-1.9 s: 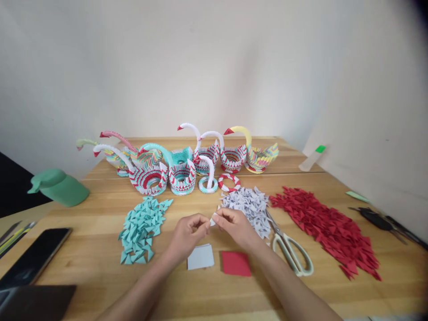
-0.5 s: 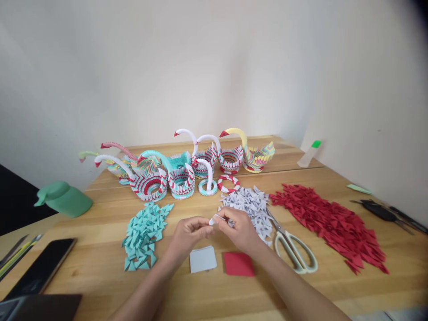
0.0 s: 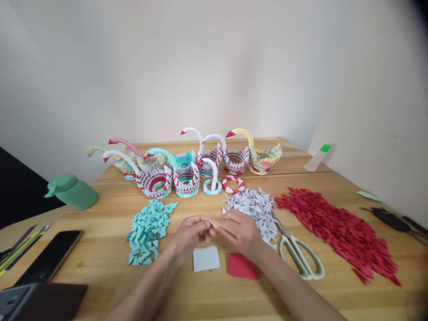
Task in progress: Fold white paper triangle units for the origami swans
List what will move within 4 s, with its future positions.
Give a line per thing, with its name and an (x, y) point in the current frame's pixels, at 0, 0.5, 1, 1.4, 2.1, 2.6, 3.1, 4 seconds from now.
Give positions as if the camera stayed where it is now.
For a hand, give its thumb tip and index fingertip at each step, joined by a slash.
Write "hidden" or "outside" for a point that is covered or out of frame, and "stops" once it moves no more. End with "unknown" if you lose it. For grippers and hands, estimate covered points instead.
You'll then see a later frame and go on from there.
right hand: (218, 226)/(212, 226) (221, 217)/(222, 225) (221, 217)/(224, 227) (222, 214)/(228, 227) (220, 218)/(227, 229) (220, 216)/(228, 228) (220, 219)/(228, 230) (219, 221)/(225, 228)

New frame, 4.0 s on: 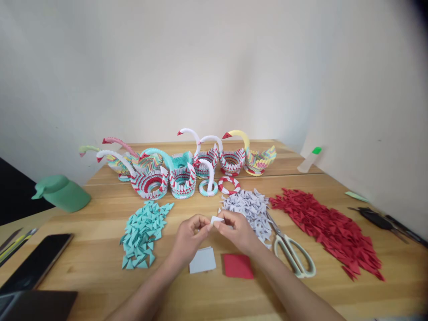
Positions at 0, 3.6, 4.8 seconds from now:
white folded paper triangle: (216, 220) (208, 219) (208, 217)
right hand: (215, 222)/(221, 229) outside (214, 217)/(213, 223)

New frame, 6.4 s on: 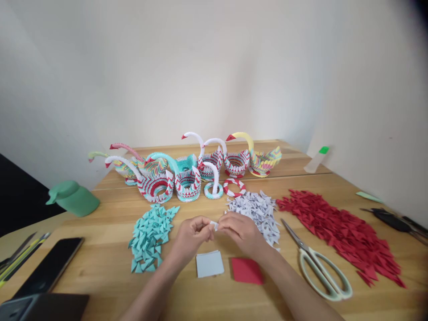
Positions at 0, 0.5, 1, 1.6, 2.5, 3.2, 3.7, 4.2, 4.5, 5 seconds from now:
right hand: (222, 226)/(218, 231) (221, 229)/(217, 233) (221, 227)/(219, 232) (224, 227)/(220, 232) (223, 225)/(220, 230) (222, 226)/(219, 227) (224, 223)/(220, 220) (222, 224)/(218, 218) (222, 222)/(218, 216) (219, 222)/(217, 221)

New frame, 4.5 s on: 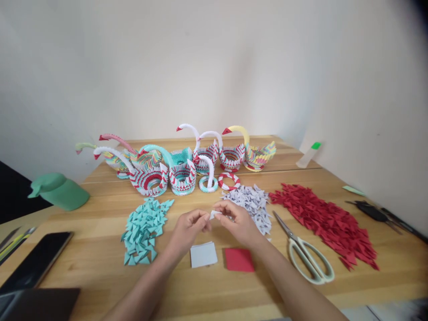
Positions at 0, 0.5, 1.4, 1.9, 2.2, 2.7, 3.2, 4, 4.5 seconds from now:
left hand: (209, 216)/(209, 226) (209, 217)/(211, 220) (209, 218)/(211, 217) (208, 217)/(210, 217) (209, 218)/(211, 217) (211, 221)/(217, 216) (209, 221)/(216, 209) (205, 223)/(209, 201) (206, 222)/(210, 201)
right hand: (216, 214)/(212, 209) (214, 214)/(212, 213) (214, 217)/(210, 212) (215, 215)/(209, 212) (215, 216)/(211, 213) (217, 218)/(213, 215) (216, 217)/(213, 214) (214, 216)/(206, 209) (213, 218)/(208, 216)

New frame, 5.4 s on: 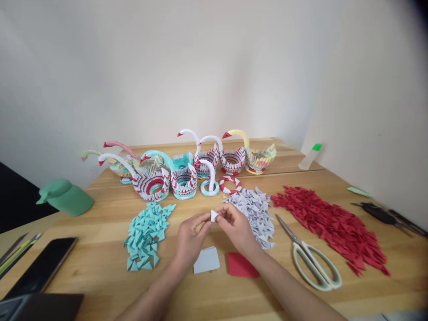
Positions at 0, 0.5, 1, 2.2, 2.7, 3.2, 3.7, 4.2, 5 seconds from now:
left hand: (211, 222)/(216, 216) (210, 220)/(215, 217) (210, 218)/(211, 227) (208, 219)/(210, 228) (209, 219)/(209, 226) (212, 222)/(211, 227) (214, 222)/(213, 222) stops
right hand: (217, 216)/(216, 213) (216, 221)/(210, 213) (214, 216)/(212, 218) (214, 220)/(213, 224) (214, 219)/(211, 221) (214, 218)/(215, 222) (216, 215)/(215, 219) (215, 221)/(210, 221) (217, 219)/(214, 221)

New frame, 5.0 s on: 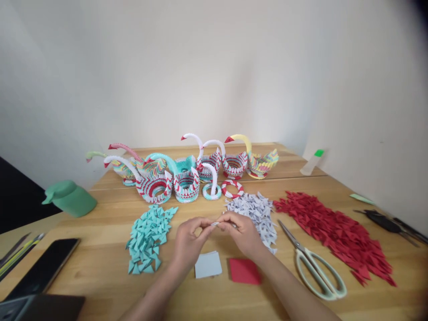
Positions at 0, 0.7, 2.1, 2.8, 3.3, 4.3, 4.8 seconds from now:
cream-handled scissors: (310, 261) (310, 261) (315, 263) (249, 271) (246, 270) (247, 271) (244, 268)
left hand: (213, 226)/(214, 227) (215, 225)/(214, 228) (207, 219)/(210, 216) (208, 219)/(211, 224) (209, 220)/(212, 223) (208, 219)/(212, 222) (213, 223)/(217, 226)
right hand: (219, 223)/(216, 226) (218, 225)/(217, 229) (314, 264)/(309, 258) (260, 284)/(244, 259) (255, 283)/(241, 261) (260, 284)/(243, 260) (252, 275)/(241, 252)

